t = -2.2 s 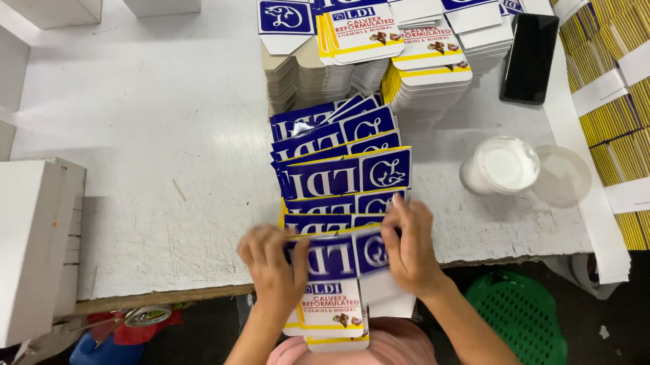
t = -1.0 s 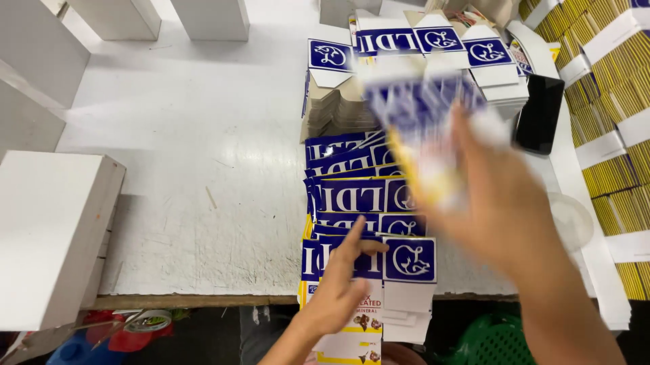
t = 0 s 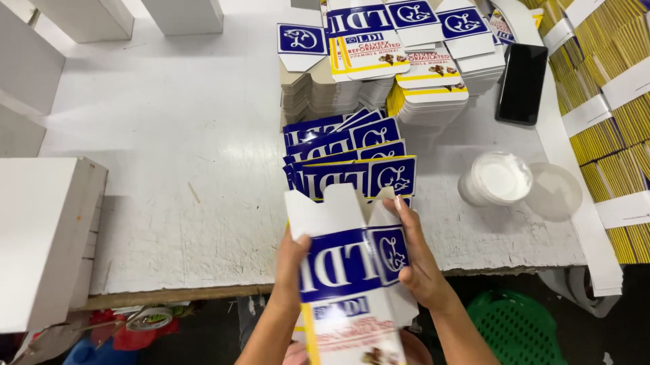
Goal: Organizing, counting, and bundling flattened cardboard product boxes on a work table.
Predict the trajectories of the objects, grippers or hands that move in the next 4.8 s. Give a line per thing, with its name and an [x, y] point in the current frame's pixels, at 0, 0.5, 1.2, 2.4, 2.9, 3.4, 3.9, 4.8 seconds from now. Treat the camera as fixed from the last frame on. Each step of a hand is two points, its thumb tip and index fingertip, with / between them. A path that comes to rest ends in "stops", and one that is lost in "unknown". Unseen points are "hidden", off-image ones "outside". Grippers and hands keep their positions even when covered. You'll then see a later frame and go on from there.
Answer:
blue and yellow LDI carton: [350, 274] [352, 279] [366, 261] [364, 259] [366, 261] [361, 261] [364, 289] [359, 268]
blue and yellow LDI carton: [381, 32] [381, 32] [381, 32] [381, 32] [381, 32] [381, 32] [381, 32] [368, 41]
left hand: [306, 238]/[313, 215] [295, 245]/[314, 237] [362, 268]/[321, 222] [360, 273]/[319, 225] [363, 274]/[320, 227] [358, 269]/[322, 233] [340, 255]/[333, 255] [362, 259]/[378, 234]
right hand: [409, 273]/[398, 200] [411, 279]/[382, 210] [407, 247]/[461, 204] [495, 210]/[495, 200] [421, 234]/[407, 215] [376, 252]/[375, 218] [424, 246]/[429, 215] [371, 69]/[355, 38]

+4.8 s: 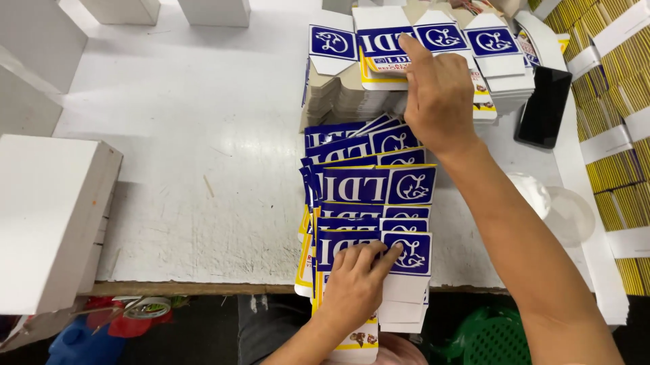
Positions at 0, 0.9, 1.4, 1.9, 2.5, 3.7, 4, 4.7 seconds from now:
blue and yellow LDI carton: [411, 46] [376, 284] [378, 307] [382, 281] [386, 278] [400, 300] [397, 310] [373, 291]
left hand: [377, 269]/[398, 246] [334, 264]/[332, 218] [352, 265]/[349, 285] [383, 286]/[349, 235] [383, 283]/[340, 237] [389, 283]/[391, 274] [381, 287]/[382, 263] [336, 236]/[305, 199]
right hand: [412, 75]/[401, 41] [444, 272]/[478, 232] [428, 302]/[418, 257] [425, 258]/[464, 214] [433, 247]/[439, 222] [474, 267]/[504, 238] [471, 273]/[496, 242] [422, 248]/[462, 212]

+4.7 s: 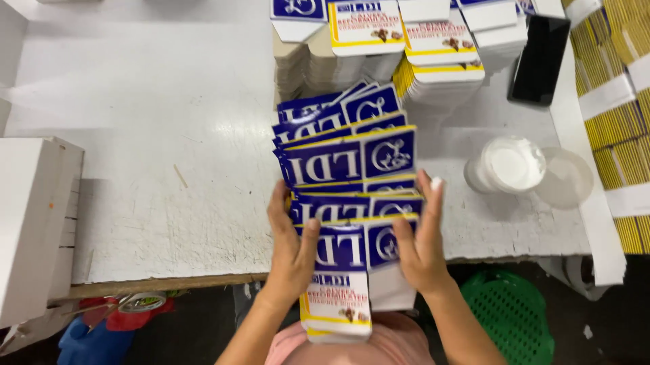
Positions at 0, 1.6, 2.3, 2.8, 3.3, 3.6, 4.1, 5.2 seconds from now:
blue and yellow LDI carton: [380, 18] hidden [365, 233] [355, 253] [360, 280] [365, 261] [365, 257] [380, 294]
left hand: [315, 219]/[280, 185] [368, 250]/[369, 221] [323, 229]/[334, 220] [313, 256]/[321, 194] [325, 233]/[341, 229] [343, 251]/[316, 218] [363, 261]/[326, 217] [355, 267]/[353, 255]

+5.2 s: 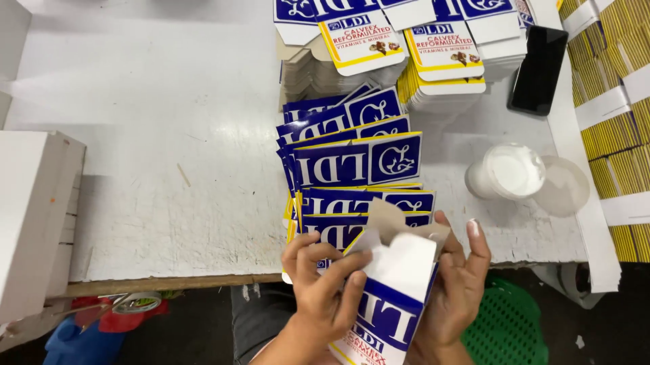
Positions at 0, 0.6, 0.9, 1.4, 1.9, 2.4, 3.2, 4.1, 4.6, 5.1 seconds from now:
blue and yellow LDI carton: [386, 299] [369, 279] [376, 271] [373, 253] hidden hidden hidden hidden hidden hidden
bunch of flattened LDI cartons: hidden hidden hidden [367, 237] [353, 247] [353, 253] [358, 283] [357, 298] [369, 288] [368, 292]
left hand: [360, 270]/[359, 258] [383, 249]/[372, 207] [385, 245]/[372, 202] [394, 219]/[367, 161] [356, 183]/[341, 117] [395, 234]/[390, 161] [378, 322]/[377, 220] [372, 339]/[360, 236] [348, 317]/[365, 252] [347, 331]/[354, 249]
right hand: [452, 256]/[471, 218] [429, 235]/[474, 215] [540, 282]/[565, 288] [391, 232]/[459, 199] [380, 234]/[441, 197] [376, 245]/[440, 206] [409, 290]/[449, 232] [440, 251]/[442, 220] [415, 248]/[432, 216] [411, 238]/[434, 211]

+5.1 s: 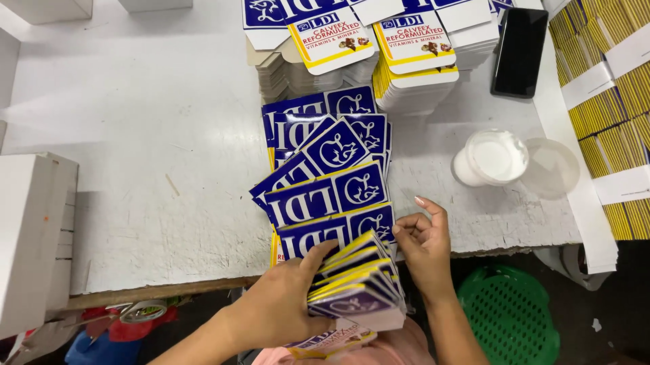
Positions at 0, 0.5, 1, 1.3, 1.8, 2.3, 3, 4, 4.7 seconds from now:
bunch of flattened LDI cartons: [350, 289] [346, 248] [334, 265] [333, 281] [345, 243] [330, 263] [308, 273] [320, 247] [507, 205]
white rectangular block: [25, 243] [25, 243] [25, 243] [42, 243] outside [98, 233] [273, 165] [244, 167] [244, 167]
plastic jar of white glue: [492, 158] [492, 158] [492, 158] [492, 158] [492, 158] [492, 158] [492, 158] [494, 113] [505, 97]
left hand: [331, 331]/[334, 247] [322, 272]/[323, 221] [308, 274]/[304, 210] [286, 269]/[286, 206] [292, 267]/[299, 202] [327, 281]/[331, 205] [290, 312]/[284, 230] [321, 291]/[319, 253] [483, 263]/[431, 153]
right hand: [395, 229]/[415, 199] [401, 224]/[412, 188] [145, 279]/[57, 256] [65, 265]/outside [37, 320]/outside [150, 260]/outside [259, 207]/[224, 120] [456, 178]/[466, 147] [580, 201]/[556, 167]

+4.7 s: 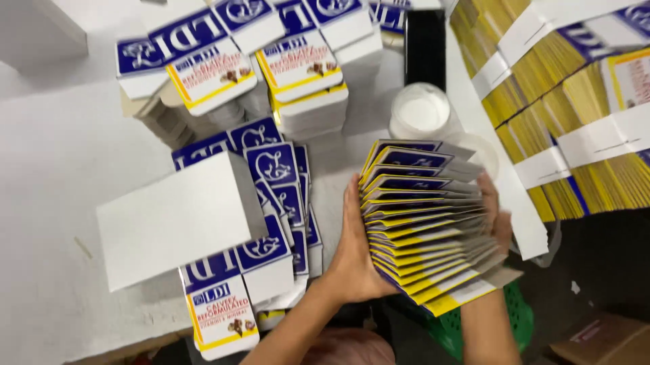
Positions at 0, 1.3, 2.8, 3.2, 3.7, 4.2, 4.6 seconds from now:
bunch of flattened LDI cartons: [427, 223] [453, 266] [396, 208] [445, 226] [442, 249] [442, 249] [438, 257]
left hand: [414, 284]/[347, 186] [412, 281]/[378, 244] [403, 268]/[333, 199] [366, 309]/[327, 228] [308, 293]/[337, 243] [320, 298]/[348, 251] [374, 340]/[355, 248]
right hand: [490, 208]/[466, 178] [570, 304]/[580, 252] [449, 206]/[454, 186] [455, 185]/[459, 175] [461, 213]/[466, 202] [492, 260]/[497, 250] [474, 207]/[483, 197]

